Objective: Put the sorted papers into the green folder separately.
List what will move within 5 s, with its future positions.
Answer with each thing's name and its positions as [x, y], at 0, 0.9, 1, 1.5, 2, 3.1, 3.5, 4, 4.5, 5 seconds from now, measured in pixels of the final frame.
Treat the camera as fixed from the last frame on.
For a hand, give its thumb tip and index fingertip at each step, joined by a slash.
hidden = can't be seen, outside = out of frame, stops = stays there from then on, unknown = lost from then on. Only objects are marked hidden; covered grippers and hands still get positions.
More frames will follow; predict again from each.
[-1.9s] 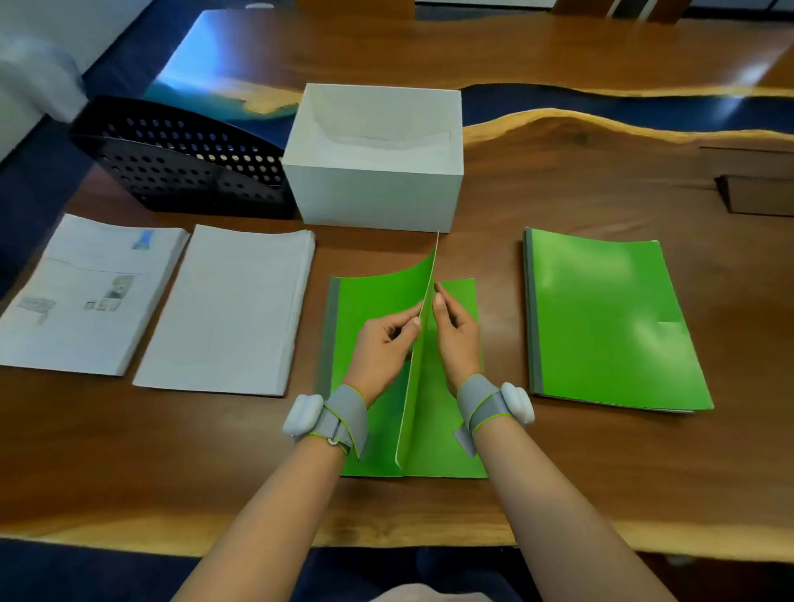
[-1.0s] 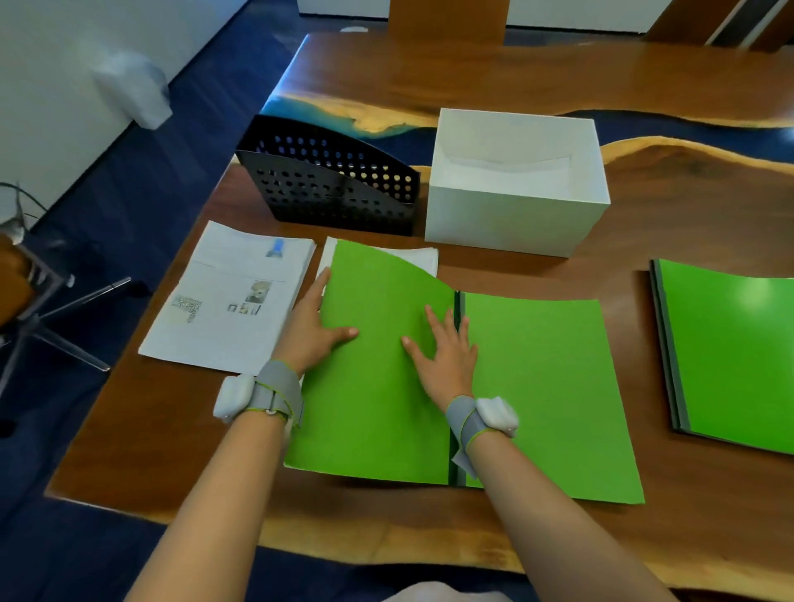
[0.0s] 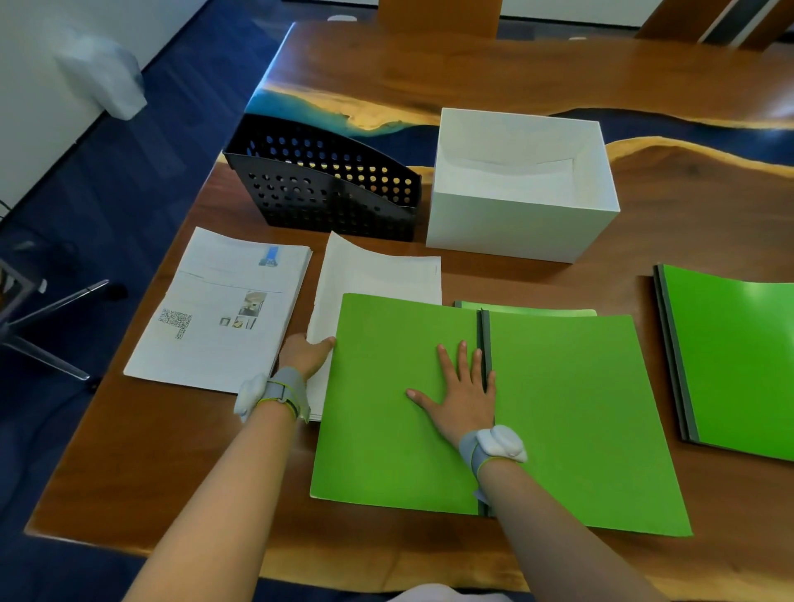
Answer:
green folder with grey spine: [490, 410] [489, 414] [486, 414] [466, 412] stops
stack of blank white paper: [360, 283] [289, 226] [267, 209] [371, 246] [533, 253] [715, 334] [670, 306] [633, 306] [613, 301] [585, 365]
left hand: [331, 339]/[318, 341] [212, 270]/[207, 263] [187, 257]/[183, 251] [301, 288]/[301, 274] [474, 309]/[465, 285] [672, 262]/[623, 248] [604, 284]/[584, 257] [578, 310]/[559, 280] [552, 320]/[539, 300] [523, 338]/[507, 320]
right hand: [408, 388]/[442, 342] [415, 383]/[448, 341] [414, 376]/[446, 337] [444, 282]/[464, 274] [576, 289]/[591, 281] outside [691, 306]/[713, 293] [633, 329]/[658, 317] [610, 339]/[631, 328] [617, 353]/[615, 347]

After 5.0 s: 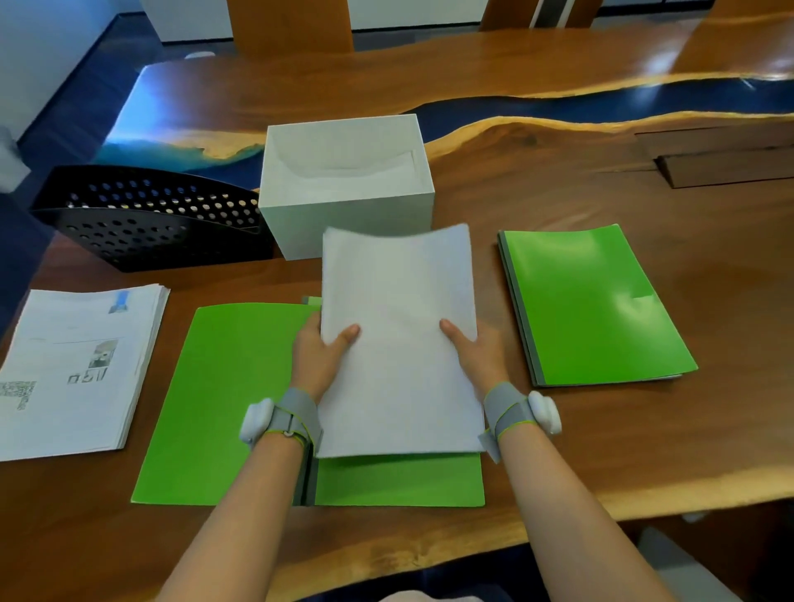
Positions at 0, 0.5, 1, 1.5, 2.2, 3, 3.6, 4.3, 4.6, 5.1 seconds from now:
green folder with grey spine: [279, 397] [279, 397] [279, 397] [279, 397] [299, 406] [274, 371] [328, 377] [395, 378] [392, 380] [377, 338]
stack of blank white paper: [399, 341] [390, 406] [386, 403] [376, 402] [370, 388] [370, 388] [370, 388] hidden hidden hidden
left hand: [356, 328]/[342, 315] [335, 390]/[321, 368] [339, 387]/[327, 358] [346, 422]/[337, 369] [218, 368]/[162, 373] [171, 285]/[171, 294] [278, 281]/[293, 283] [392, 399]/[378, 347] [369, 386]/[308, 341] [318, 341]/[310, 326]
right hand: [442, 322]/[447, 318] [431, 381]/[431, 381] [430, 378]/[431, 381] [423, 371]/[448, 352] [309, 414]/[325, 368] [307, 385]/[322, 344] [356, 278]/[351, 266] [431, 368]/[460, 333] [429, 372]/[461, 337] [416, 327]/[442, 311]

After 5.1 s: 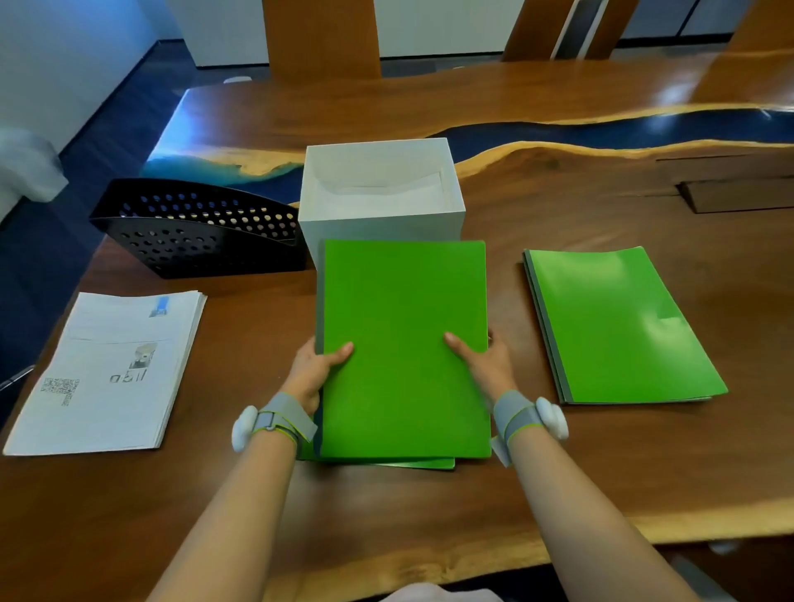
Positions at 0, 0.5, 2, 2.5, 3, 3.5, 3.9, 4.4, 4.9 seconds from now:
green folder with grey spine: [403, 350] [369, 303] [584, 333] [604, 334] [567, 342] hidden hidden hidden hidden
green folder with grey spine: [397, 463] [397, 463] [397, 463] [397, 463] [397, 463] [391, 374] [398, 377] [362, 382] [344, 393]
stack of green folders: [618, 326] [618, 326] [618, 326] [566, 348] [534, 353] [558, 336] stops
left hand: [352, 350]/[343, 335] [320, 299]/[306, 273] [553, 347]/[500, 321] [556, 339]/[527, 312] [512, 344]/[483, 323] [457, 364]/[418, 334] [415, 338]/[412, 346] [269, 319]/[273, 286] [255, 405]/[222, 352]
right hand: [447, 340]/[472, 325] [408, 304]/[425, 286] [633, 314]/[659, 325] [647, 328]/[678, 326] [612, 318]/[635, 338] [550, 303]/[566, 296] [470, 330]/[462, 317] [380, 378]/[384, 348] [350, 401]/[358, 355]

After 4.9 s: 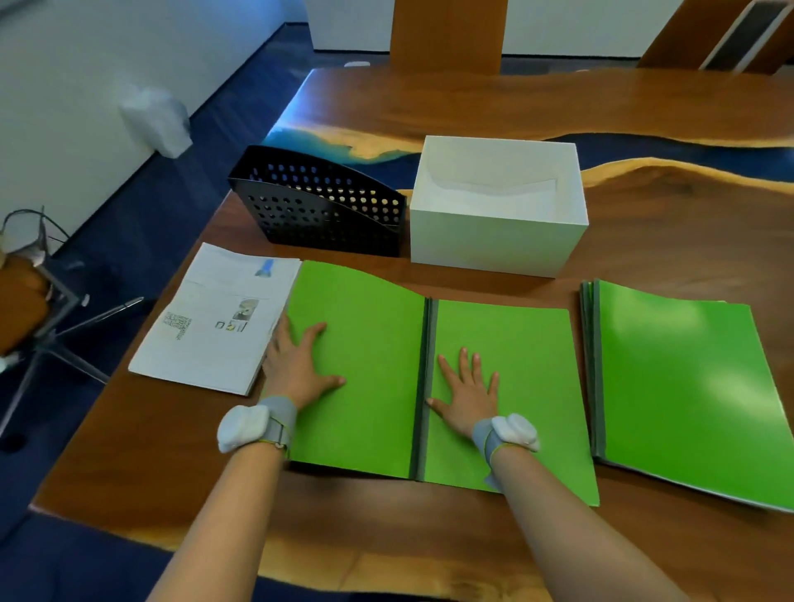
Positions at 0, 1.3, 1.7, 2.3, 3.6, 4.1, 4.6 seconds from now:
stack of printed paper: [217, 317] [217, 317] [221, 317] [223, 292] [534, 302] [525, 303] [490, 391]
left hand: [342, 379]/[320, 322] [224, 316]/[208, 297] [178, 319]/[151, 306] [168, 301]/[157, 292] [492, 305]/[479, 280] [487, 317]/[478, 305] [450, 374]/[437, 362]
right hand: [426, 396]/[441, 352] [287, 341]/[295, 311] [252, 349]/[270, 321] [269, 313]/[293, 303] [561, 309]/[581, 299] [549, 329]/[560, 322] [527, 377]/[535, 371]

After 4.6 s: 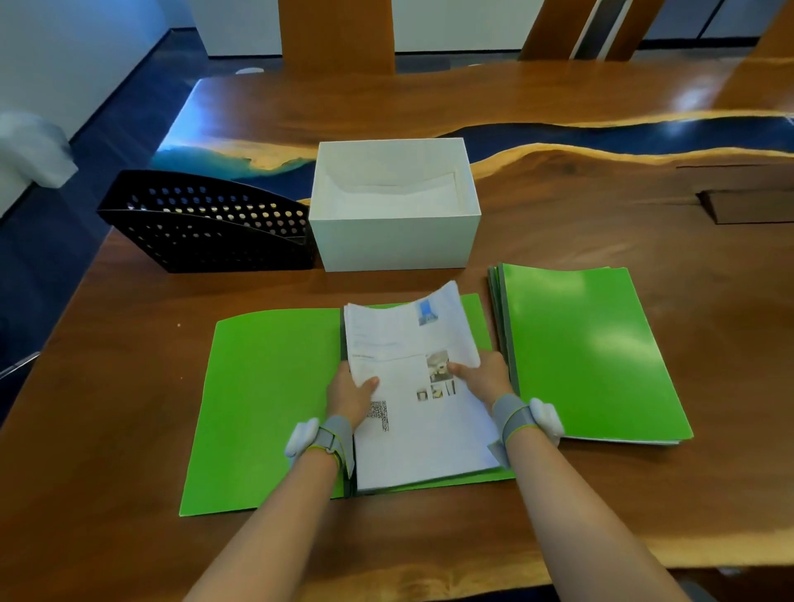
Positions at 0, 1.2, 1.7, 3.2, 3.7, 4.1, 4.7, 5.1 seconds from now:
green folder with grey spine: [329, 400] [329, 400] [329, 400] [296, 383] [406, 383] [421, 385] [388, 376] [388, 376]
stack of green folders: [586, 351] [586, 351] [586, 351] [586, 351] [586, 351] [586, 351] [586, 351] [559, 358]
left hand: [374, 379]/[361, 369] [362, 393]/[348, 351] [261, 359]/[232, 353] [268, 272]/[300, 286] [387, 335]/[386, 330] [434, 390]/[415, 349] [453, 343]/[440, 318] [510, 341]/[494, 341]
right hand: [448, 367]/[456, 360] [437, 366]/[468, 357] [344, 388]/[356, 349] [362, 309]/[357, 302] [448, 282]/[444, 271] [456, 342]/[473, 323] [520, 307]/[524, 288] [555, 342]/[559, 323]

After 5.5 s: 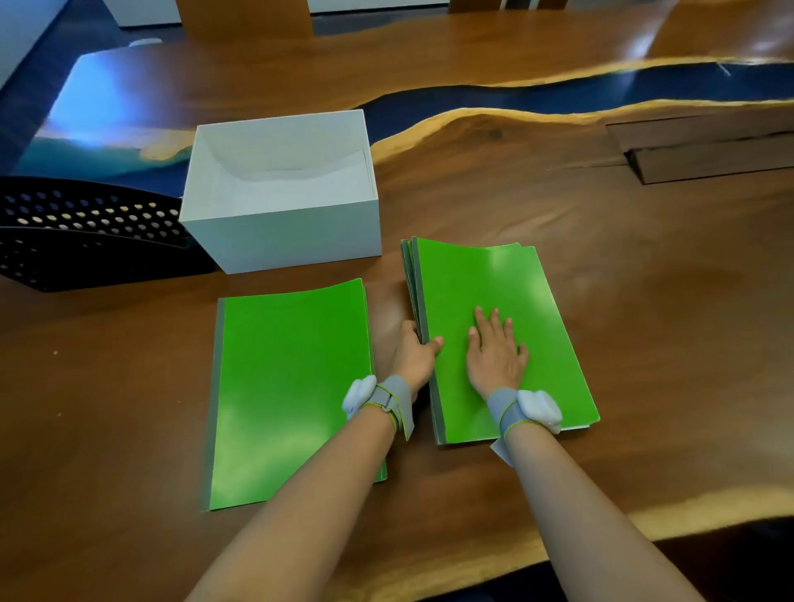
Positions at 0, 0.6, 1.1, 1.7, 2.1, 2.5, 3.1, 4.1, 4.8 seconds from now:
stack of green folders: [496, 339] [346, 361] [291, 389] [286, 374] [201, 250] [188, 292] [214, 291] outside outside
left hand: [439, 340]/[425, 331] [272, 361]/[258, 343] [220, 389]/[208, 369] [234, 370]/[220, 350] [156, 297]/[132, 263] [142, 294]/[112, 252] [193, 327]/[162, 295] outside outside
right hand: [473, 329]/[479, 306] [399, 313]/[424, 326] [344, 352]/[370, 350] [337, 343]/[371, 341] [282, 263]/[300, 239] [259, 273]/[281, 235] [266, 305]/[281, 277] outside [54, 176]/[75, 155]

